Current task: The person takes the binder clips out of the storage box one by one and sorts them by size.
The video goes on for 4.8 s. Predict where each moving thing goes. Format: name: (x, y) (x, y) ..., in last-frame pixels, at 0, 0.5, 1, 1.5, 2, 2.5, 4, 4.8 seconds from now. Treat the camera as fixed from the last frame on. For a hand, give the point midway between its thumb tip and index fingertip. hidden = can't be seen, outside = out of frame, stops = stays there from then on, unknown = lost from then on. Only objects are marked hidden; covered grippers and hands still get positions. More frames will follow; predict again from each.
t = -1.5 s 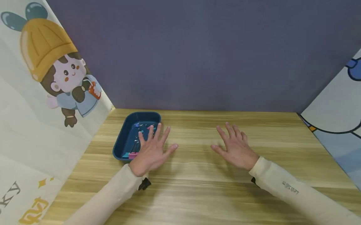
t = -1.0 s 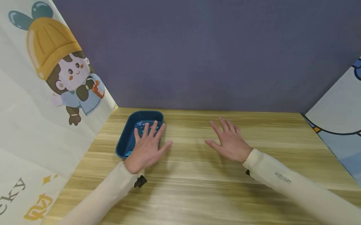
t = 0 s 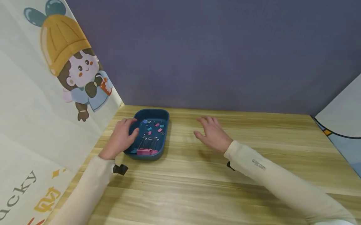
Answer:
large pink binder clip: (144, 151) (144, 151) (144, 151) (144, 151) (144, 151) (142, 151) (183, 126) (192, 130)
left hand: (137, 125) (128, 127) (128, 129) stops
right hand: (197, 126) (185, 125) (168, 131) (151, 143) (146, 150) (147, 152) (186, 128) (196, 131)

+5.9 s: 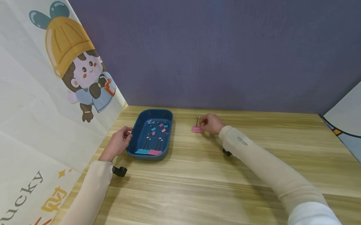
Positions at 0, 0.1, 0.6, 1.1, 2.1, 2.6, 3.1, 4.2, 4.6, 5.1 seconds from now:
large pink binder clip: (155, 153) (155, 153) (155, 153) (155, 153) (155, 153) (152, 152) (151, 148) (173, 126) (192, 119) (207, 123)
right hand: (201, 127) (200, 126) (185, 127) (164, 137) (152, 154) (154, 154) (153, 151) (174, 130) (194, 121) (207, 125)

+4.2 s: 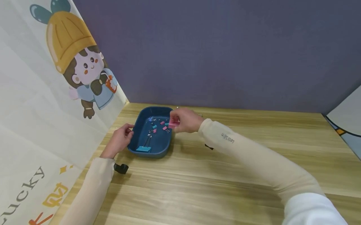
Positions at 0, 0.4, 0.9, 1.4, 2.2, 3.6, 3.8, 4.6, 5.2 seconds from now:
large pink binder clip: (174, 124) (194, 117) (209, 121) (214, 127) stops
right hand: (175, 127) (196, 119) (209, 123) (212, 128) (213, 129) (171, 128) (165, 131) (147, 148) (146, 151)

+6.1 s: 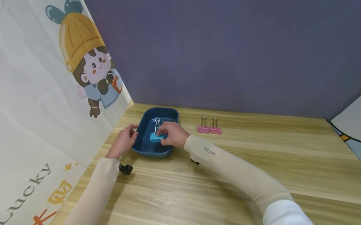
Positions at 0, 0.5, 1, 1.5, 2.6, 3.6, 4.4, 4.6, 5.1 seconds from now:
large blue binder clip: (157, 137) (173, 128) (202, 123) (226, 127) (228, 132) stops
right hand: (160, 140) (177, 131) (205, 126) (229, 130) (233, 133) (221, 121) (197, 122) (192, 122) (174, 127)

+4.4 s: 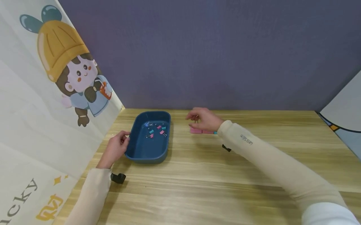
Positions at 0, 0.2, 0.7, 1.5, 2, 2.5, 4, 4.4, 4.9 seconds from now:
small pink binder clip: (152, 136) (152, 136) (152, 136) (152, 136) (151, 136) hidden (177, 120) (190, 136) (189, 146)
right hand: (189, 123) (183, 124) (165, 131) (154, 135) (153, 136) (153, 142) (178, 122) (190, 137) (192, 150)

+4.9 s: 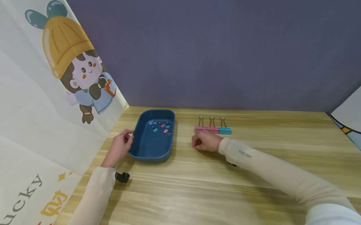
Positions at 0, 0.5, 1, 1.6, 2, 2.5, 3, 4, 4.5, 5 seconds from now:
small blue binder clip: (155, 130) (155, 130) (155, 130) (155, 130) (155, 130) hidden hidden (154, 133) (179, 121) (199, 138)
right hand: (196, 150) (194, 143) (183, 130) (162, 130) (155, 130) (153, 131) (155, 133) (156, 134) (180, 123) (201, 141)

